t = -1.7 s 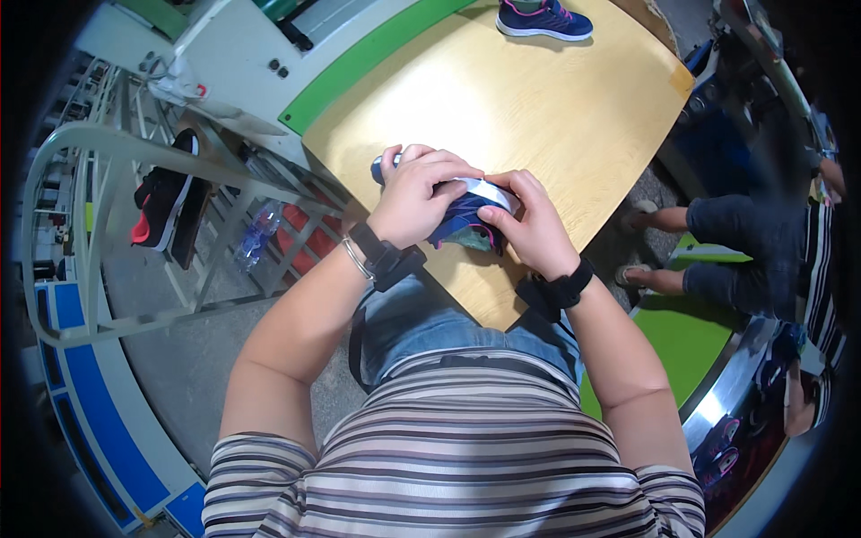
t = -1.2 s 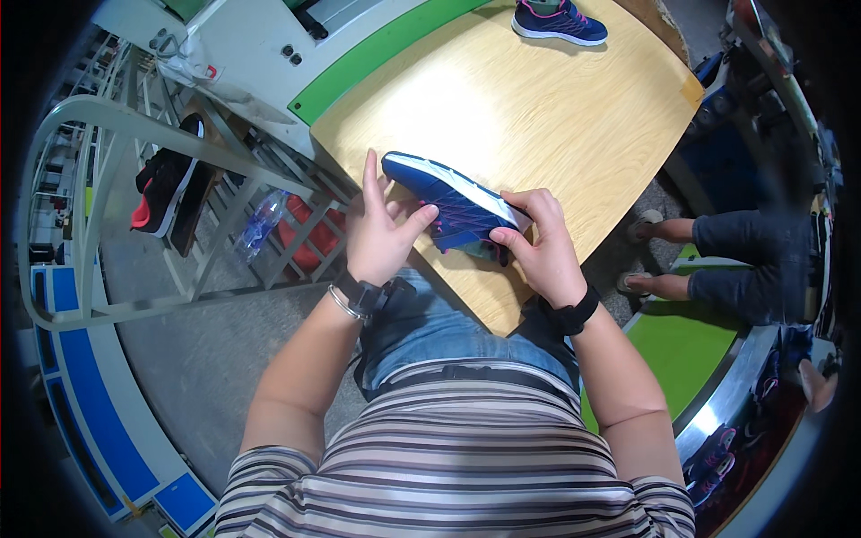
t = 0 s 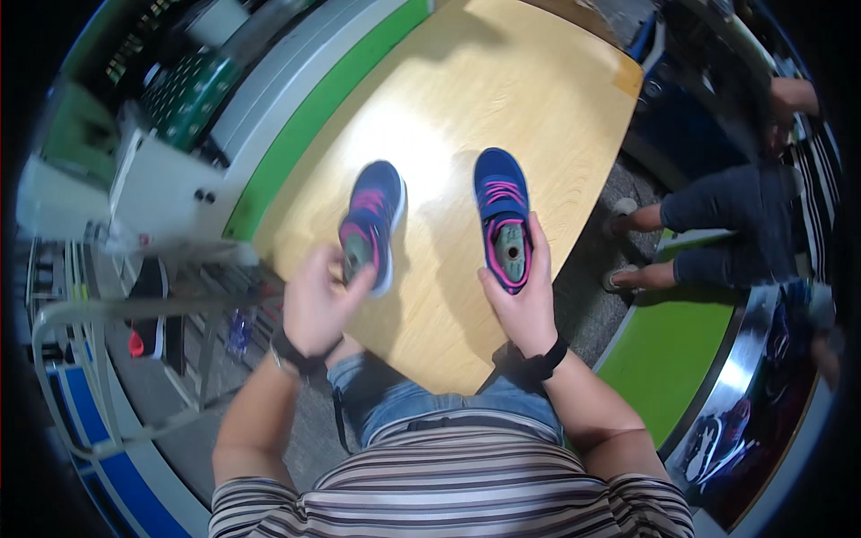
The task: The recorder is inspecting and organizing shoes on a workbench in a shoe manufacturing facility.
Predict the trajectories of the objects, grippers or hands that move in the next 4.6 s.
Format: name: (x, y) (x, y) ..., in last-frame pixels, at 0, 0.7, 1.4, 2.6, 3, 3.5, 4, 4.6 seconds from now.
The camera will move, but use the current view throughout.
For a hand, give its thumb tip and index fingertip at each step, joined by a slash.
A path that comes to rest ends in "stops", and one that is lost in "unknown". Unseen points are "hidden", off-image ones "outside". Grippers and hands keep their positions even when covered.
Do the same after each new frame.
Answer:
navy sneaker with pink laces: (502, 218) (397, 82) outside stops
navy sneaker with pink laces: (373, 222) (231, 170) (145, 74) stops
navy sneaker with pink laces: hidden (363, 11) (428, 31) (382, 186) (420, 234) (433, 286) (430, 283) (430, 290)
navy sneaker with pink laces: hidden hidden hidden hidden hidden hidden (353, 86) (381, 95)
left hand: (369, 271)/(346, 258) (230, 200)/(193, 165) (364, 258)/(317, 201) (394, 282)/(346, 226) (391, 281)/(344, 226) unknown
right hand: (484, 274)/(532, 218) (377, 110)/(416, 51) (381, 69)/(396, 44) (349, 248)/(358, 183) (450, 281)/(435, 224) (450, 325)/(458, 271) (450, 324)/(454, 268) (449, 334)/(450, 282)

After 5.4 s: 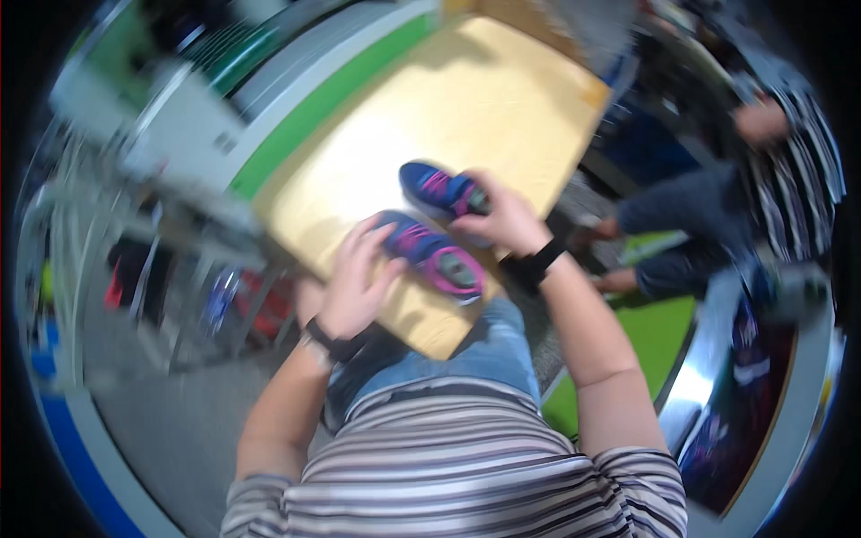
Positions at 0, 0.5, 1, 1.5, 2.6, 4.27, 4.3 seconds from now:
navy sneaker with pink laces: (430, 256) (421, 286) (412, 286) (399, 279) (321, 232) stops
navy sneaker with pink laces: (444, 191) (444, 231) (439, 235) (431, 229) (355, 203) stops
navy sneaker with pink laces: hidden hidden hidden (709, 427) (709, 427) (535, 326) (535, 325)
left hand: (396, 263)/(390, 227) (431, 259)/(440, 223) (410, 247)/(421, 215) (391, 264)/(388, 244) (348, 249)/(375, 222) (529, 282)/(533, 296) (529, 283)/(533, 297)
right hand: (456, 225)/(465, 179) (434, 271)/(448, 224) (425, 258)/(444, 216) (412, 252)/(432, 217) (668, 448)/(659, 458) (556, 347)/(560, 313) (557, 347)/(561, 313)

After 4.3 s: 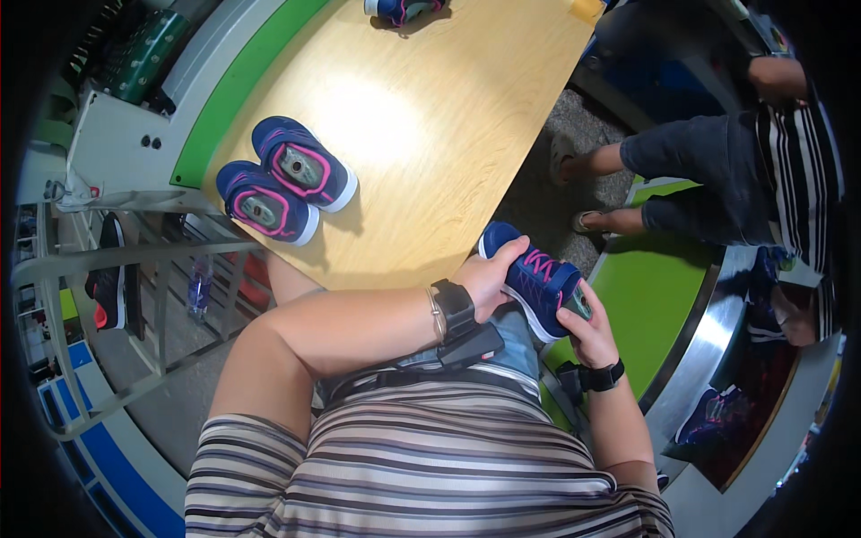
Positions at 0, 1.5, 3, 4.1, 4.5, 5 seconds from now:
navy sneaker with pink laces: (534, 280) (413, 243) (435, 296) (418, 251) (393, 106) (334, 103)
navy sneaker with pink laces: hidden hidden hidden (481, 15) (481, 15) (495, 33)
left hand: (524, 236)/(530, 250) (331, 246)/(327, 204) (396, 255)/(401, 222) (414, 171)/(422, 157) (314, 248)/(310, 219) (315, 217)/(316, 188)
right hand: (557, 314)/(563, 270) (393, 247)/(427, 156) (515, 241)/(476, 195) (434, 269)/(424, 203) (405, 153)/(439, 85) (494, 88)/(502, 28)

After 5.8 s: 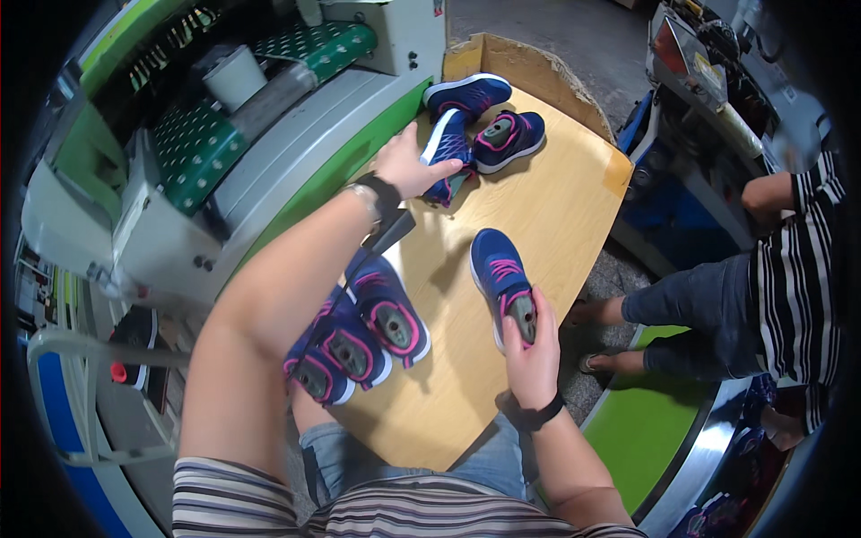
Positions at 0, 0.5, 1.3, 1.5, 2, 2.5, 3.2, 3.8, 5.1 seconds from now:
navy sneaker with pink laces: (504, 285) (438, 303) (438, 303) (438, 303) (438, 303) (438, 303) (444, 301) (525, 285) (280, 41)
navy sneaker with pink laces: (447, 155) (389, 196) (397, 202) (397, 202) (397, 202) (397, 202) (397, 202) (397, 202) (390, 192)
navy sneaker with pink laces: (467, 95) (467, 95) (463, 104) (416, 114) (183, 120) (181, 116) (181, 116) (181, 116) hidden
navy sneaker with pink laces: (509, 140) (509, 140) (509, 286) (519, 281) (312, 26) (299, 26) (280, 26) (280, 26) hidden
navy sneaker with pink laces: hidden hidden hidden hidden hidden hidden (409, 141) (467, 123) (179, 116)
left hand: (456, 167)/(407, 124) (349, 185)/(361, 196) (470, 125)/(446, 117) (397, 90)/(421, 104) (201, 96)/(180, 89) (285, 194)/(257, 136) (329, 336)/(309, 287) (489, 142)/(444, 100) (190, 95)/(163, 100)
right hand: (505, 323)/(534, 290) (461, 156)/(501, 118) (510, 338)/(549, 288) (518, 325)/(556, 279) (318, 46)/(335, 1) (473, 332)/(488, 277) (456, 333)/(477, 291) (520, 342)/(554, 300) (397, 213)/(407, 161)

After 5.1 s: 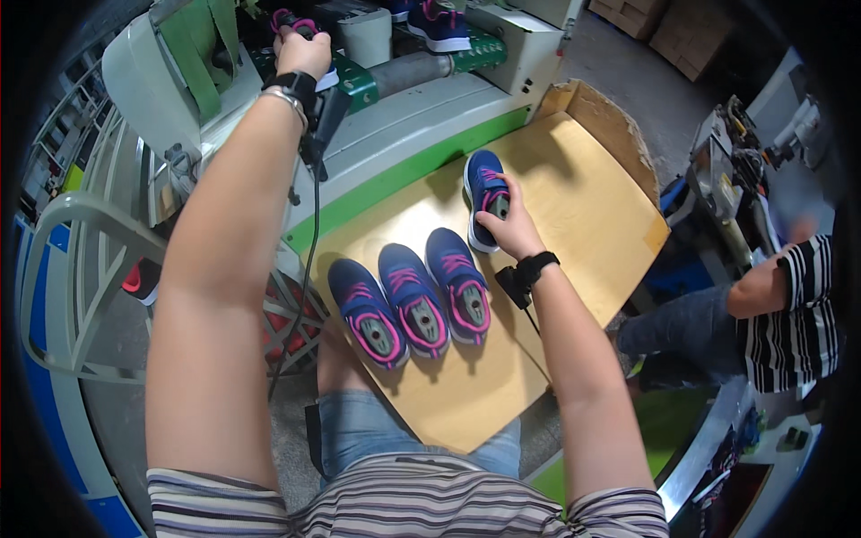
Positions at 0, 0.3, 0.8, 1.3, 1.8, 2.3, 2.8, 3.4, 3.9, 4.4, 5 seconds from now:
navy sneaker with pink laces: (486, 198) (540, 333) (539, 348) (535, 350) (510, 266) (412, 239) (417, 247) stops
navy sneaker with pink laces: hidden hidden (540, 177) (566, 213) (352, 263) (363, 245) (370, 254) stops
navy sneaker with pink laces: hidden hidden hidden hidden hidden hidden outside outside outside (661, 475) (559, 454)
left hand: (327, 33)/(289, 25) (437, 178)/(390, 114) (514, 156)/(477, 145) (574, 228)/(564, 187) (353, 262)/(357, 227) (354, 238)/(357, 232) (394, 347)/(395, 313) (446, 389)/(470, 368) (490, 394)/(512, 369) (518, 424)/(546, 393) (548, 413)/(545, 422)
right hand: (481, 217)/(500, 175) (543, 370)/(568, 323) (533, 390)/(564, 354) (530, 393)/(562, 358) (524, 282)/(548, 237) (397, 268)/(420, 211) (410, 272)/(455, 242) (619, 519)/(621, 516) outside (655, 463)/(671, 457) (535, 474)/(561, 440)

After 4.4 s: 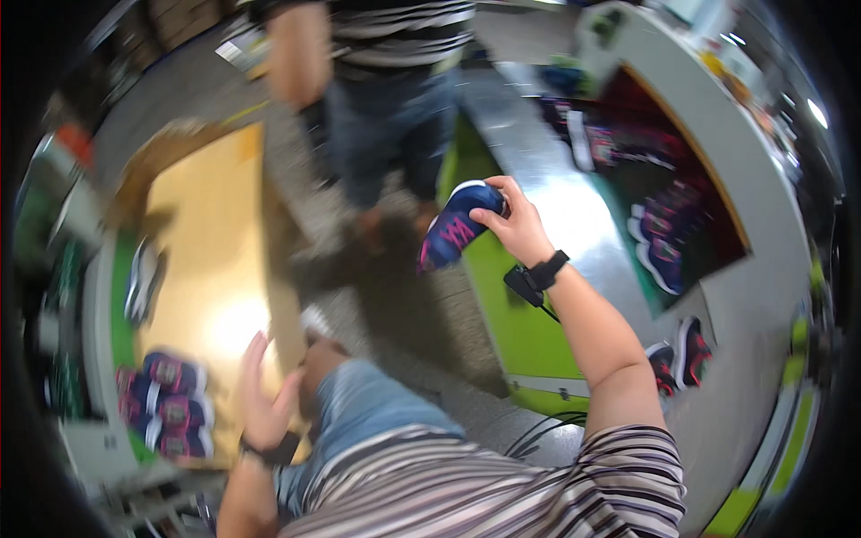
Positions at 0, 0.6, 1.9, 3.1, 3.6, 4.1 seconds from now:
navy sneaker with pink laces: (460, 225) (309, 364) (281, 328) (207, 445) (201, 426) (209, 398)
left hand: (292, 376)/(265, 338) (326, 331)/(350, 331) (305, 301)/(330, 297) (249, 439)/(235, 415) (257, 411)/(235, 389) (263, 397)/(223, 373)
right hand: (473, 217)/(487, 190) (378, 376)/(373, 324) (367, 299)/(314, 307) (284, 400)/(233, 350) (264, 395)/(226, 346) (268, 376)/(250, 333)

